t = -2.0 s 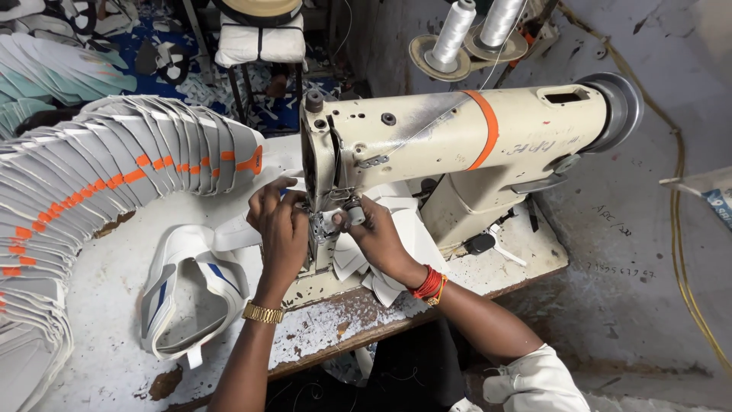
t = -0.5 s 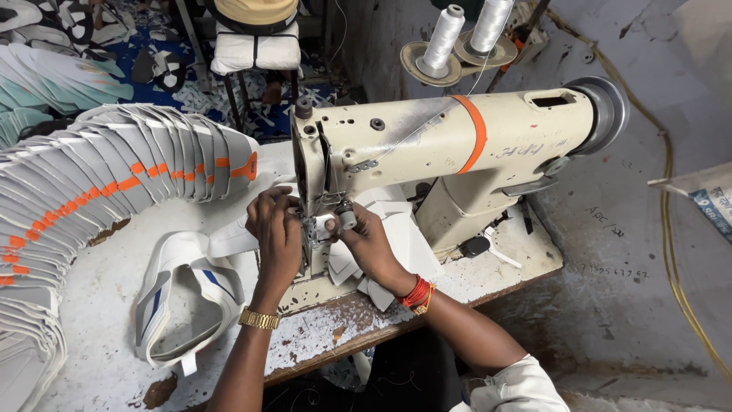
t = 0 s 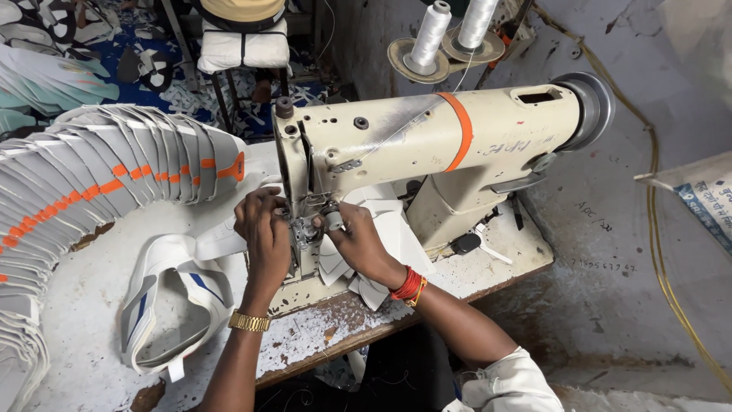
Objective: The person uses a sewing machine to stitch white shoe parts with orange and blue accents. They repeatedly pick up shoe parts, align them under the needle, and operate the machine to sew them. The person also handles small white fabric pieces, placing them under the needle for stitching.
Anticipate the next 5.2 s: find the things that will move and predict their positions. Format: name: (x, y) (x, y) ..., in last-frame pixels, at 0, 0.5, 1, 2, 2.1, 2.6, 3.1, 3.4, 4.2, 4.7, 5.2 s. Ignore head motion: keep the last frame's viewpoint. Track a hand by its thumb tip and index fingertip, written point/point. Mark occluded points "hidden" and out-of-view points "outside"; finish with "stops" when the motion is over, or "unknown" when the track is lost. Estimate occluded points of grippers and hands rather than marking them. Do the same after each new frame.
left hand: (278, 218)/(279, 193) (279, 218)/(280, 197) (278, 216)/(280, 197) (278, 217)/(275, 195) (277, 216)/(275, 195) (276, 218)/(273, 195) (275, 219)/(272, 197) (289, 230)/(282, 228) (299, 259)/(293, 261) (347, 344)/(344, 339) (318, 334)/(315, 331)
right hand: (320, 225)/(320, 217) (332, 236)/(317, 213) (323, 228)/(318, 213) (321, 228)/(309, 211) (322, 227)/(311, 211) (320, 226)/(322, 221) (319, 245)/(313, 229) (328, 266)/(329, 256) (326, 311)/(324, 293) (356, 341)/(354, 339) (450, 289)/(453, 284)

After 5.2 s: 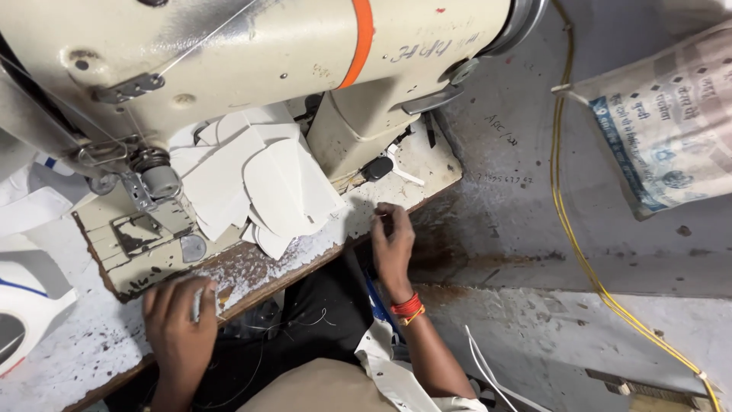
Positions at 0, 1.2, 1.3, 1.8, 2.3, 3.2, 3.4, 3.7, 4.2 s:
small clear plastic needle packet: hidden hidden hidden (310, 233) (268, 265) (251, 270) (251, 274) (251, 276) (253, 282)
left hand: (213, 284)/(209, 282) (200, 274)/(196, 270) (201, 275)/(197, 270) (198, 276)/(192, 270) (250, 278)/(252, 256) (234, 285)/(229, 263) (232, 284)/(231, 263) (235, 284)/(237, 266) (243, 292)/(243, 276)
right hand: (371, 220)/(374, 214) (287, 240)/(308, 224) (288, 240)/(308, 225) (319, 236)/(324, 240) (275, 264)/(286, 255) (262, 287)/(255, 275) (260, 293)/(251, 272) (256, 295)/(249, 270) (267, 302)/(264, 285)

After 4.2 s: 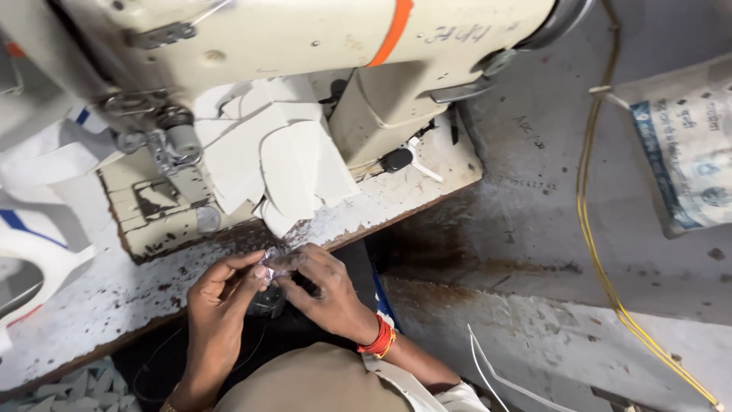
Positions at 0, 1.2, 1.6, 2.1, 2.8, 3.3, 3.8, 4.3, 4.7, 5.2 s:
small clear plastic needle packet: (270, 264) (370, 183) stops
sewing machine needle: hidden hidden hidden (287, 247) (260, 251) (280, 228) (239, 221) (167, 132) hidden hidden
left hand: (260, 272)/(261, 257) (190, 246)/(188, 236) (187, 250)/(184, 240) (273, 258)/(271, 247) (255, 270)/(251, 270) (164, 247)/(162, 249) (174, 244)/(168, 246) stops
right hand: (283, 284)/(282, 267) (425, 147)/(429, 139) (421, 165)/(424, 167) (301, 254)/(300, 249) (278, 252)/(281, 249) (279, 235)/(284, 226) (255, 222)/(256, 196) (177, 139)/(187, 125) (174, 138)/(176, 121) (169, 138)/(171, 118)

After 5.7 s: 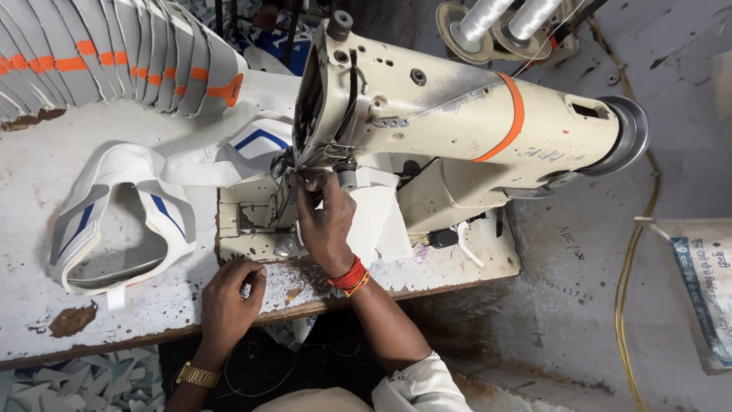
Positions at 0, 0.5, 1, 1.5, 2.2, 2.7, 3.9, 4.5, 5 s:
right hand: (300, 183)/(311, 179) (309, 189)/(317, 182) (295, 185)/(301, 179) (293, 181)/(301, 183) (294, 184)/(302, 183) (292, 180)/(301, 184) (393, 276)/(396, 271) (410, 279)/(412, 269) (293, 271)/(293, 248)

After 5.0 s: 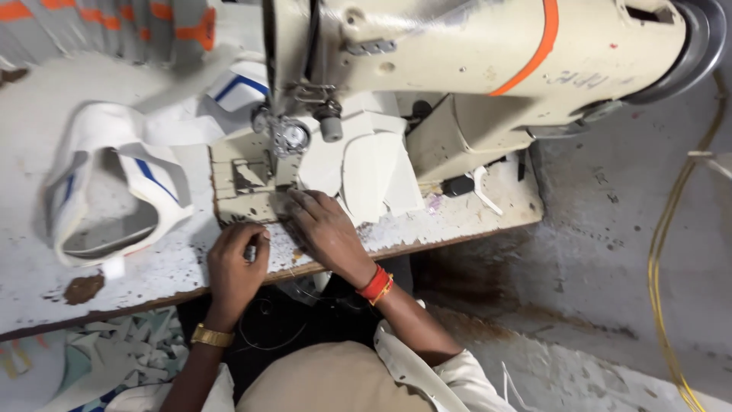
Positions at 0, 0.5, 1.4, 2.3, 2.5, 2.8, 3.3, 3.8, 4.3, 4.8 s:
round metal bobbin cover: (284, 204) (319, 186) (308, 127) (306, 123) (305, 122) (301, 126) (297, 126) (307, 123) (304, 121) (301, 122)
right hand: (297, 231)/(294, 206) (325, 189)/(319, 165) (310, 141)/(302, 117) (307, 123)/(311, 114) (309, 122)/(312, 117) (303, 112)/(303, 123) (303, 113)/(301, 123) (320, 121)/(313, 121) (319, 120)/(313, 122) (317, 114)/(312, 121)

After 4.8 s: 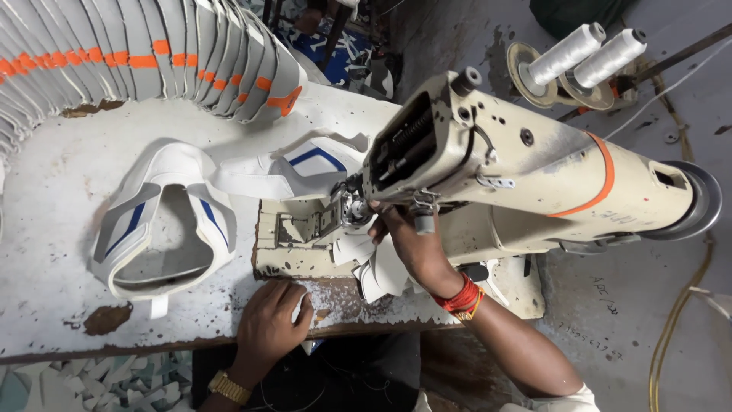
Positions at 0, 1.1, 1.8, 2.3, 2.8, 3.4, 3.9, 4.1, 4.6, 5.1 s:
white shoe upper with blue stripes: (297, 167) (297, 167) (297, 167) (305, 171) (284, 180) (291, 209) (285, 237) (278, 239) (285, 216) (293, 175)
white shoe upper with blue stripes and heel tab: (162, 223) (162, 223) (162, 223) (162, 223) (138, 273) (137, 285) (122, 312) (125, 331) stops
left hand: (307, 298)/(302, 292) (307, 303)/(303, 296) (305, 301)/(302, 295) (324, 156)/(313, 142) (280, 180)/(257, 189) (297, 193)/(263, 183) (289, 224)/(259, 214) (284, 233)/(249, 225) (283, 214)/(255, 204) (289, 165)/(260, 156)
right hand: (379, 202)/(372, 206) (374, 210)/(373, 210) (368, 219)/(362, 199) (362, 246)/(369, 214) (339, 275)/(332, 251) (316, 271)/(320, 229) (327, 283)/(327, 246) (346, 264)/(344, 232) (349, 235)/(337, 232) (350, 261)/(342, 281)

